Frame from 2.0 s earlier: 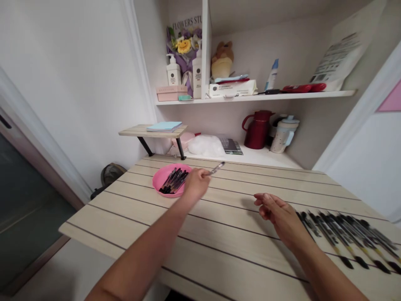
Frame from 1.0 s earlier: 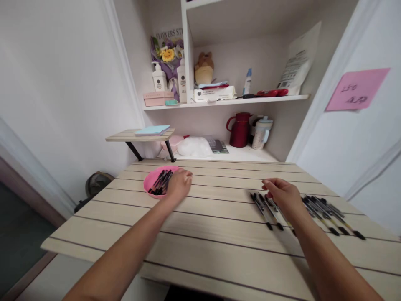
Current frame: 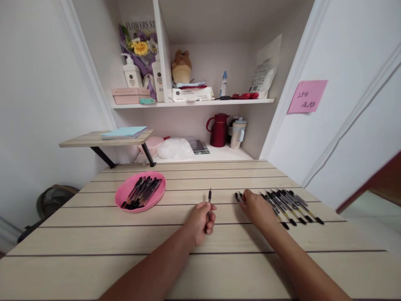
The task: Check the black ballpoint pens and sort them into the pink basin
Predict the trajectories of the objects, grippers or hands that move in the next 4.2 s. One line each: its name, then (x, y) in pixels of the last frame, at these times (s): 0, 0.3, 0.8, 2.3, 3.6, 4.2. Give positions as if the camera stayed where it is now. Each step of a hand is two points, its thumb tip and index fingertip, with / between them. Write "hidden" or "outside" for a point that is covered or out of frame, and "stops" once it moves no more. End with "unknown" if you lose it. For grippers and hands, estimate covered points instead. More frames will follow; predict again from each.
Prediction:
black ballpoint pen: (209, 209) (211, 206) (219, 203) (222, 204) (223, 206) (221, 204)
left hand: (211, 202)/(214, 208) (214, 204)/(217, 211) (221, 209)/(224, 217) (223, 210)/(227, 217) (223, 211)/(229, 217) (220, 211)/(226, 216)
right hand: (244, 202)/(245, 200) (246, 203)/(244, 202) (229, 186)/(228, 187) (228, 193)/(226, 197) (230, 197)/(227, 197) (229, 197)/(226, 196)

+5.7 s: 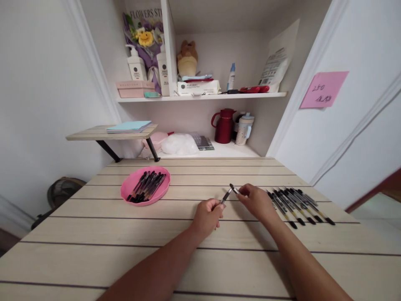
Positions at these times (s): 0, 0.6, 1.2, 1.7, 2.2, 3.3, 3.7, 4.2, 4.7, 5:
black ballpoint pen: (222, 201) (226, 204) (223, 204) (216, 190) (142, 176) hidden hidden hidden hidden hidden
black ballpoint pen: hidden hidden hidden hidden hidden (238, 206) (224, 212) (230, 206) (223, 197) (225, 198)
black pen cap: (234, 189) (242, 186) (232, 193) (224, 182) (148, 171) hidden hidden hidden hidden hidden
left hand: (223, 206)/(225, 210) (225, 209)/(228, 215) (222, 209)/(226, 211) (213, 196)/(216, 195) (144, 181)/(144, 184) (238, 208)/(237, 211) (224, 203)/(228, 208) (231, 206)/(233, 212) (223, 200)/(227, 204) (225, 201)/(228, 206)
right hand: (239, 195)/(239, 193) (239, 190)/(240, 187) (231, 195)/(232, 200) (236, 190)/(231, 189) (235, 191)/(229, 193) (246, 216)/(248, 221) (260, 198)/(263, 205) (259, 201)/(260, 204) (240, 177)/(238, 178) (239, 180)/(237, 181)

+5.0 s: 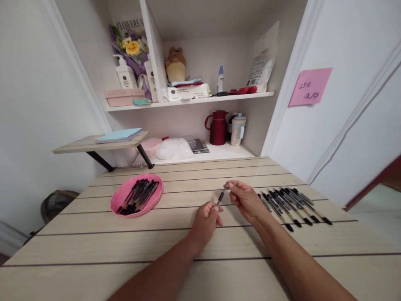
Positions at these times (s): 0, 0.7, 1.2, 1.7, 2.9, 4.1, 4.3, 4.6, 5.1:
black pen cap: hidden hidden hidden hidden hidden (247, 196) (238, 189) (238, 181) (234, 187)
right hand: (229, 185)/(229, 186) (225, 189)/(226, 193) (226, 191)/(225, 193) (227, 191)/(224, 192) (226, 192)/(224, 195) (251, 196)/(253, 198) (239, 192)/(241, 193) (237, 183)/(236, 178) (232, 189)/(233, 185)

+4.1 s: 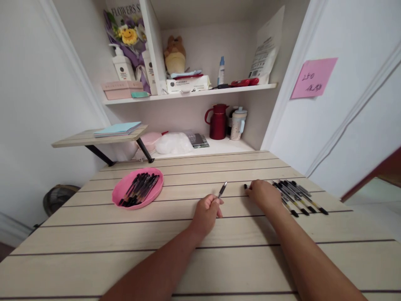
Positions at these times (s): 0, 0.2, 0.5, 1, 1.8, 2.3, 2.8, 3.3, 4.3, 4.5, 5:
black ballpoint pen: (219, 197) (219, 198) (221, 198) (221, 198) (218, 198) (170, 168) (143, 181) hidden hidden hidden hidden
black ballpoint pen: hidden hidden hidden hidden hidden hidden (263, 207) (263, 207) (230, 211) (231, 211) (234, 201)
black pen cap: (246, 188) (237, 182) (237, 173) (233, 179) (225, 185) (176, 162) hidden hidden hidden hidden hidden
left hand: (218, 201)/(223, 205) (218, 202)/(223, 206) (219, 203)/(224, 207) (220, 203)/(224, 207) (218, 204)/(221, 205) (168, 175)/(170, 174) (145, 187)/(143, 189) (149, 186)/(146, 186) (232, 207)/(235, 209) (233, 206)/(236, 210) (237, 205)/(240, 211)
right hand: (250, 189)/(252, 190) (238, 185)/(240, 186) (236, 176)/(235, 170) (232, 181)/(232, 177) (223, 188)/(222, 189) (238, 224)/(239, 227) (246, 235)/(245, 235) (252, 226)/(252, 234) (267, 201)/(271, 203) (268, 202)/(270, 205) (251, 186)/(250, 183)

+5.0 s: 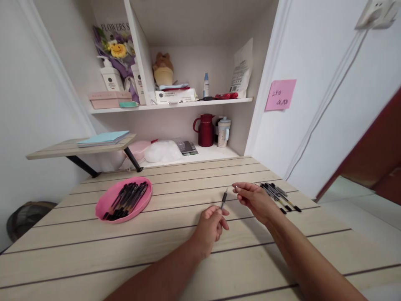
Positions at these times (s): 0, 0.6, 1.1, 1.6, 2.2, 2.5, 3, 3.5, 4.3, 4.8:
right hand: (235, 191)/(234, 187) (230, 186)/(229, 188) (229, 189)/(227, 193) (228, 192)/(228, 195) (231, 191)/(226, 193) (230, 192)/(227, 194) (228, 193)/(227, 195) (227, 192)/(226, 197) (230, 186)/(231, 187) (226, 185)/(224, 182)

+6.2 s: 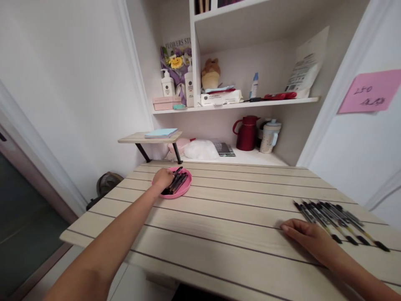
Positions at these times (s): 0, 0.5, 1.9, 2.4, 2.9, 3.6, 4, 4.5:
black ballpoint pen: hidden (313, 221) (273, 201) (264, 197) (264, 198) stops
left hand: (174, 177)/(175, 180) (207, 182)/(208, 181) (275, 201)/(280, 207) (265, 198)/(269, 203) (267, 198)/(270, 204) stops
right hand: (283, 229)/(293, 240) (312, 229)/(316, 234) (303, 197)/(302, 198) (275, 181)/(275, 184) (272, 185)/(273, 189) (274, 186)/(273, 191) (275, 187)/(275, 192) (275, 188)/(271, 189)

